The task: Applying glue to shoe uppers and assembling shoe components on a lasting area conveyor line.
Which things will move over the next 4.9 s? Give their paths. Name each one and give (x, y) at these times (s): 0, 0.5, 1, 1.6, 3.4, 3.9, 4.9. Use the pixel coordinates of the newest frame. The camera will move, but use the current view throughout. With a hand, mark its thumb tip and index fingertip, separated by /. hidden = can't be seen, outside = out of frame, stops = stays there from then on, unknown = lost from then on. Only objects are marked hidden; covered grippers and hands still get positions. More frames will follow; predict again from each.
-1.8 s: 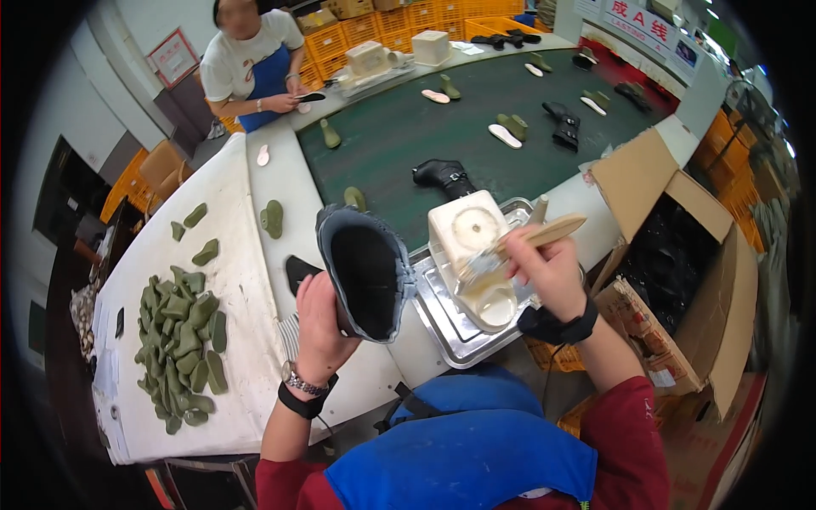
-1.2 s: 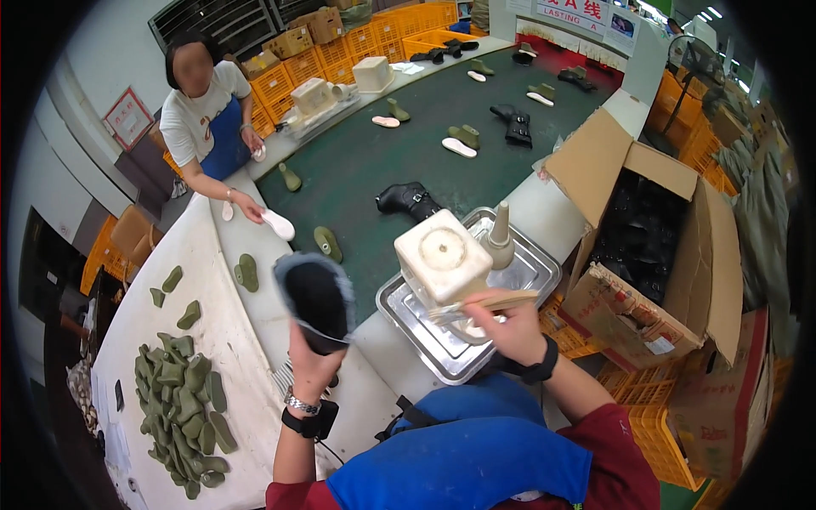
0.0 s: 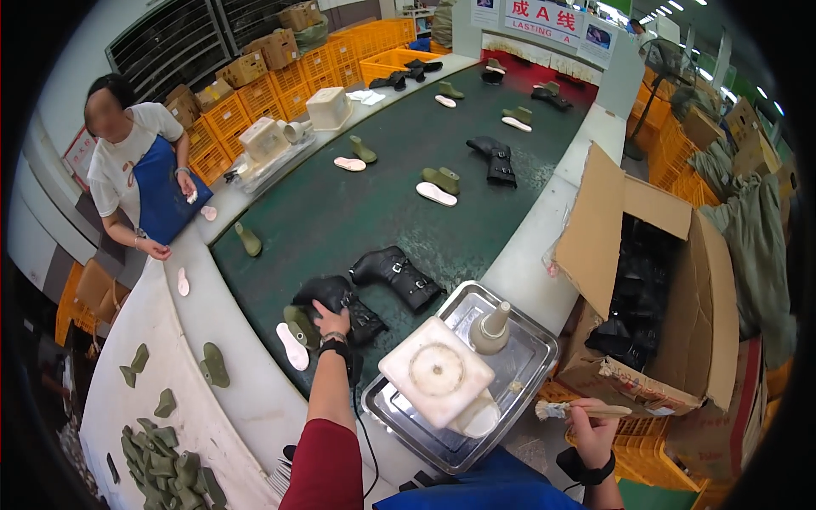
black buckled boot upper: (344, 303) (362, 309) stops
wooden glue brush: (580, 411) (722, 314) hidden hidden (341, 492) (340, 483) (495, 397)
black buckled boot upper: hidden hidden hidden (700, 261) outside outside (374, 487)
left hand: (346, 309)/(311, 304) (306, 334)/(298, 322) (398, 469)/(385, 446) (478, 477)/(464, 440) outside outside outside/(358, 484)
right hand: (577, 410)/(575, 405) (719, 299)/(711, 312) (622, 333)/(628, 323) (737, 258)/(732, 248) (352, 509)/(354, 508) (333, 492)/(345, 493) (484, 402)/(488, 400)

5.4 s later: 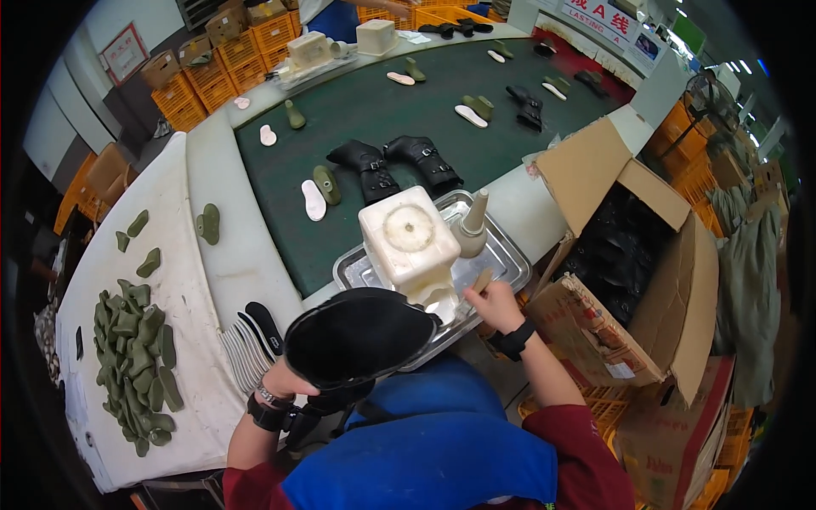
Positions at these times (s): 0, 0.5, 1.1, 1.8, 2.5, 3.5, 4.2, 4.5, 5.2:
wooden glue brush: (479, 286) (459, 302) (470, 272) (453, 259) (423, 277) (388, 296) (433, 287) (476, 266) (484, 297)
black buckled boot upper: (354, 344) (392, 360) (381, 344) (379, 350) (345, 329) (311, 333) (337, 296) (346, 281) (357, 321)
left hand: (321, 404)/(332, 325) (358, 407)/(381, 334) (369, 395)/(351, 320) (376, 394)/(348, 337) (358, 360)/(333, 325) (327, 364)/(301, 339) (339, 337)/(317, 305) (343, 325)/(314, 278) (316, 348)/(360, 305)
right hand: (465, 291)/(469, 292) (440, 317)/(437, 310) (448, 283)/(451, 282) (427, 269)/(426, 272) (405, 289)/(406, 294) (373, 307)/(374, 308) (416, 287)/(412, 291) (461, 264)/(456, 265) (475, 297)/(477, 299)

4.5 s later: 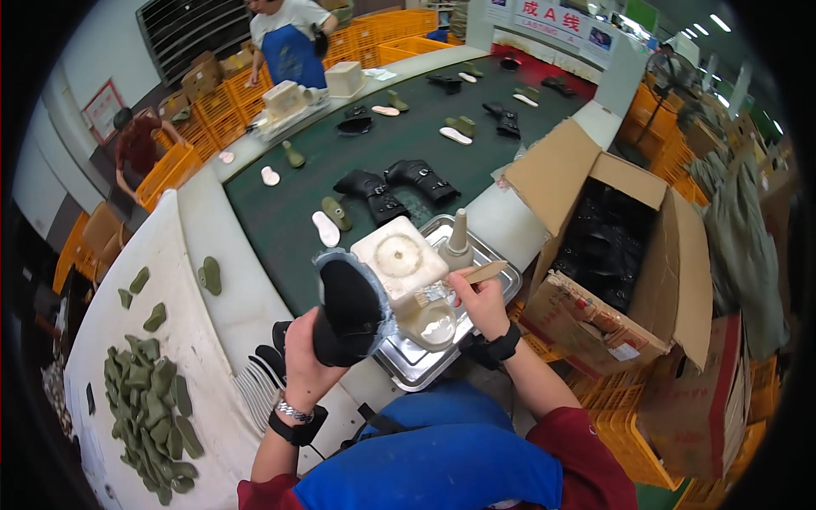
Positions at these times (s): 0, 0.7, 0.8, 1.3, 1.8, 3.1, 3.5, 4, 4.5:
wooden glue brush: (464, 279) (478, 308) (484, 280) (404, 319) (451, 299) (501, 321) (511, 313) (509, 303) (461, 352)
black buckled boot upper: (347, 310) (360, 345) (370, 351) (386, 358) (391, 362) hidden hidden (385, 247) (381, 302)
left hand: (349, 351)/(317, 309) (327, 374)/(363, 331) (338, 377)/(376, 335) (349, 383)/(387, 341) (355, 391)/(392, 344) (468, 315)/(458, 256) (467, 307)/(453, 247) (404, 297)/(373, 238) (365, 330)/(354, 309)
right hand: (450, 279)/(446, 282) (470, 310)/(472, 312) (474, 280)/(471, 288) (391, 329)/(388, 320) (436, 315)/(436, 309) (514, 317)/(495, 319) (519, 309)/(503, 313) (513, 300)/(504, 306) (436, 357)/(440, 354)

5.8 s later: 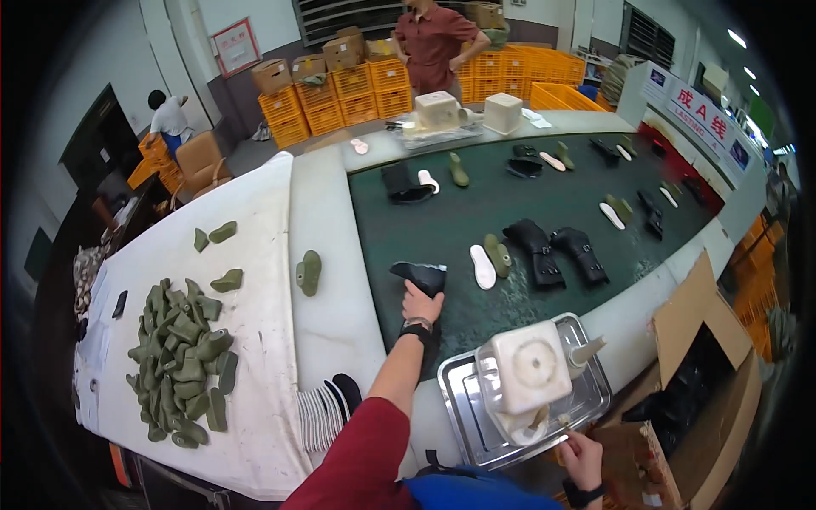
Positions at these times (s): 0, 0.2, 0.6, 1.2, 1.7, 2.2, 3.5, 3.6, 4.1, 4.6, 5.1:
black buckled boot upper: (422, 283) (433, 304) (452, 305) stops
white and black insole: (482, 266) (482, 266) (482, 266) (482, 266) (482, 266) (482, 266) (482, 266) (482, 266) (491, 255) (509, 256) (518, 276)
left hand: (439, 298)/(403, 281) (439, 319)/(410, 297) (319, 369)/(302, 349) (315, 420)/(304, 413) (308, 398)/(295, 382) (433, 477)/(446, 448) (463, 273)/(463, 260) (483, 271)/(476, 259) (495, 277)/(480, 256) (494, 251)/(503, 260) (483, 247)/(494, 240)
right hand: (558, 443)/(563, 434) (568, 447)/(570, 444) (530, 450)/(536, 456) (442, 453)/(449, 453) (549, 439)/(555, 445) (556, 435)/(563, 428) (609, 444)/(608, 445) (607, 454)/(607, 456) (599, 455)/(598, 458) (591, 450)/(592, 452) (585, 453)/(586, 455)

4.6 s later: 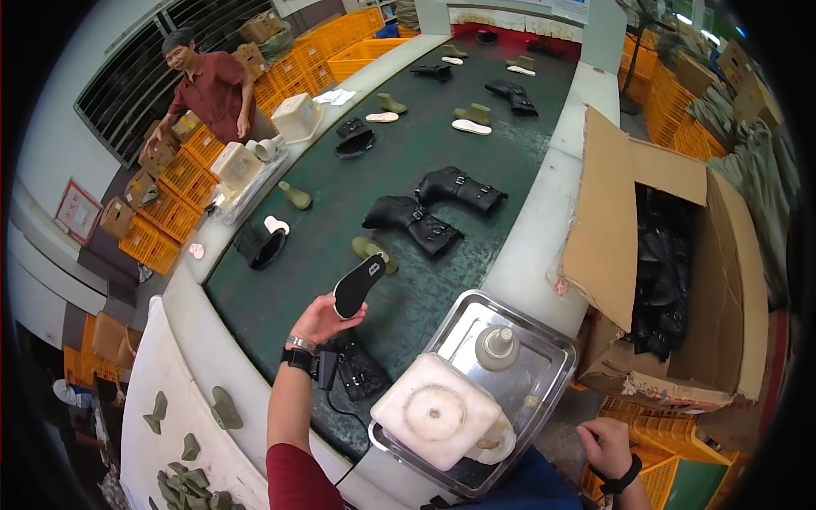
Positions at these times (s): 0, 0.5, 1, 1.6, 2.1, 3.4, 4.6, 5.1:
white and black insole: (358, 286) (404, 278) stops
black buckled boot upper: hidden hidden hidden hidden hidden hidden (697, 245) outside
left hand: (336, 296)/(356, 292) (339, 282)/(344, 267) (250, 451)/(246, 444) outside (277, 487)/(254, 471) (341, 494)/(337, 485) (396, 504)/(377, 485) outside
right hand: (580, 431)/(583, 432) (576, 436)/(578, 436) (552, 449)/(553, 446) outside (482, 488)/(479, 477) (553, 442)/(553, 419) (712, 237)/(709, 230) outside

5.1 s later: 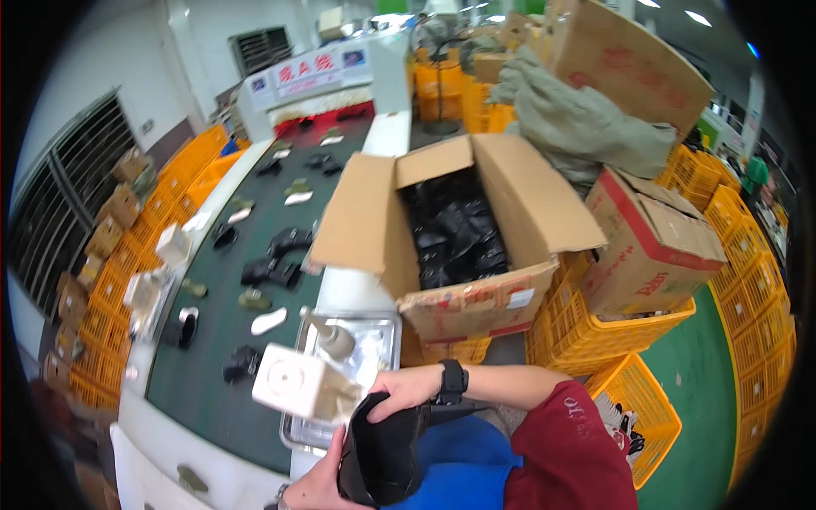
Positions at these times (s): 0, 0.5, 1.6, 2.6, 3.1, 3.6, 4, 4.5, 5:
wooden glue brush: (344, 408) (350, 394) (332, 349) (328, 396) (329, 383) (322, 371) (308, 385) (316, 392) (307, 371)
black buckled boot upper: (385, 446) (266, 490) (317, 467) (319, 467) (316, 456) hidden hidden hidden hidden
left hand: outside/(344, 420) outside/(260, 484) (316, 503)/(310, 457) (335, 503)/(302, 461) (336, 487)/(290, 455) unknown
right hand: (368, 424)/(367, 425) (354, 404)/(355, 388) (340, 336)/(329, 343) (326, 404)/(324, 400) (325, 379)/(328, 385) (314, 370)/(318, 378) (303, 387)/(304, 389) (312, 400)/(310, 399) (300, 377)/(298, 377)

